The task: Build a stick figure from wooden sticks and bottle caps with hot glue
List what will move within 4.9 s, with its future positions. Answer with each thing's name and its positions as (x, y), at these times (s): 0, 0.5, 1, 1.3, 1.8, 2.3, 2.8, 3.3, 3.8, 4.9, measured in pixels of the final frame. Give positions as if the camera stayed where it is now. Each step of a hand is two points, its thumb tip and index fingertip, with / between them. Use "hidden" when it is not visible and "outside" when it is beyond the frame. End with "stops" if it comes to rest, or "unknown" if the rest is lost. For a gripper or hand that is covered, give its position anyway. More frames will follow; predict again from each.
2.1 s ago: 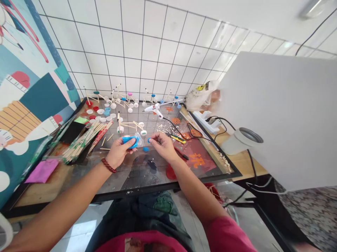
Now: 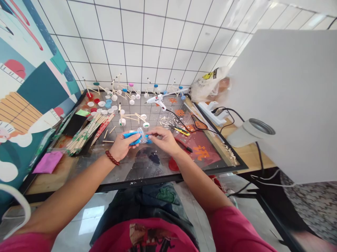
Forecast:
small clear zip bag of blue clay: (135, 137) (136, 139) (131, 134) (135, 135) (139, 136) (141, 137) (139, 135) (137, 139) (140, 142) (143, 141)
left hand: (142, 136)/(138, 138) (146, 142)/(141, 143) (138, 133)/(134, 134) (141, 135)/(138, 135) (143, 136)/(138, 136) (143, 137)/(140, 134) (142, 136)/(140, 132) (142, 138)/(138, 132) (138, 141)/(142, 139) (145, 138)/(142, 131)
right hand: (149, 137)/(146, 135) (147, 140)/(144, 141) (153, 139)/(145, 140) (150, 134)/(146, 133) (149, 135)/(149, 138) (151, 135)/(150, 133) (149, 136)/(148, 134) (145, 140)/(145, 143) (141, 141)/(142, 144) (148, 136)/(149, 138)

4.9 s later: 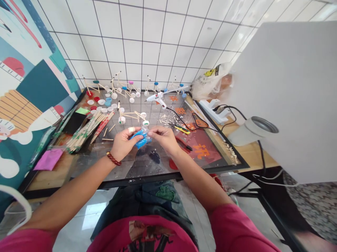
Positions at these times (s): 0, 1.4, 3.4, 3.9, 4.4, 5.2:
small clear zip bag of blue clay: (142, 139) (140, 145) (117, 151) stops
lump of blue clay: hidden hidden (149, 161) (150, 135) (129, 108) (124, 115)
left hand: (144, 137)/(141, 129) (143, 137)/(141, 139) (156, 161)/(153, 157) (155, 137)/(153, 134) (132, 111)/(129, 104) (123, 113)/(123, 115)
right hand: (146, 134)/(148, 136) (142, 139)/(145, 141) outside unknown

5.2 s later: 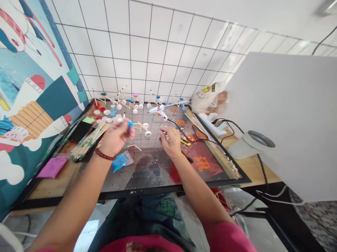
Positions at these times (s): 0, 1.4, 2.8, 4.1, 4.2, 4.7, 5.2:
small clear zip bag of blue clay: (122, 161) (122, 161) (122, 161) (123, 159) (122, 158) (134, 153) (123, 154)
lump of blue clay: (130, 125) (148, 143) (145, 143) hidden hidden hidden hidden
small bit of blue clay: hidden hidden (140, 147) (146, 142) (148, 141) (151, 142) (154, 137)
left hand: (130, 124)/(129, 125) (146, 144)/(147, 143) (142, 149)/(139, 149) (127, 158)/(126, 153) (124, 156)/(124, 154) (134, 143)/(137, 147) (121, 145)/(125, 148)
right hand: (161, 132)/(159, 131) (148, 147)/(147, 141) (149, 144)/(145, 140) (148, 145)/(146, 143) (149, 143)/(148, 139) (152, 138)/(150, 141) (151, 139)/(147, 138)

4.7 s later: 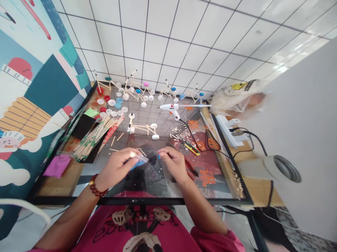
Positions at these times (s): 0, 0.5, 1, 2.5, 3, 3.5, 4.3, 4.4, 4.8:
small clear zip bag of blue clay: (138, 162) (127, 160) (134, 157) (149, 154) stops
small bit of blue clay: (158, 157) (162, 152) (160, 157) (164, 158) (162, 157) (160, 161) (165, 152) (165, 153) (156, 158)
left hand: (140, 159)/(143, 161) (126, 158)/(129, 158) (135, 155)/(137, 157) (145, 153)/(144, 153) (148, 156)/(146, 153) (152, 160)/(147, 165) (146, 159)/(149, 148) stops
right hand: (160, 153)/(158, 155) (159, 154)/(155, 151) (161, 152)/(157, 145) (153, 160)/(156, 163) (153, 159)/(154, 162) (149, 164)/(153, 166) (161, 158)/(157, 148) (164, 157)/(161, 144) (159, 159)/(152, 155)

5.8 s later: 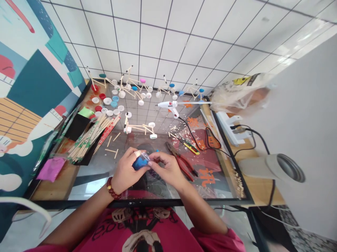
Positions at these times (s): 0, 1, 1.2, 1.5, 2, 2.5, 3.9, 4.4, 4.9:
small clear zip bag of blue clay: (141, 162) (144, 169) (143, 169) (144, 168) (143, 163) (146, 165) (140, 174) (141, 179) (142, 174)
left hand: (148, 165)/(146, 154) (145, 162)/(144, 163) (144, 161)/(143, 164) (145, 162)/(144, 163) (151, 170)/(144, 149) (145, 163)/(145, 158) (147, 164)/(142, 167) (150, 167)/(141, 172) (147, 166)/(143, 168)
right hand: (149, 163)/(148, 159) (149, 162)/(148, 162) (148, 162)/(149, 163) (149, 162)/(150, 163) (151, 161)/(152, 162) (154, 159)/(157, 157) (148, 166)/(148, 167) (150, 165)/(147, 166) (150, 165)/(148, 171)

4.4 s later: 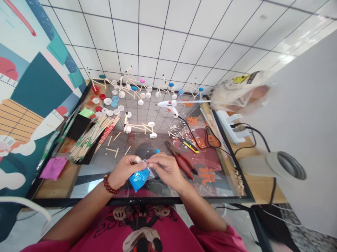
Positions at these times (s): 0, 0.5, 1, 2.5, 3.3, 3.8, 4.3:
small clear zip bag of blue clay: (141, 176) (142, 171) (146, 164) (143, 162) (141, 163) (144, 166) (144, 166)
left hand: (150, 164)/(141, 170) (146, 163)/(143, 166) (149, 167)/(146, 150) (141, 163)/(144, 151) (142, 163)/(144, 152) (142, 165)/(147, 152) (146, 167)/(148, 153)
right hand: (149, 162)/(147, 164) (149, 163)/(148, 169) (150, 163)/(153, 165) (151, 161)/(148, 161) (147, 165)/(149, 164) (145, 170)/(149, 165) (147, 166)/(150, 165)

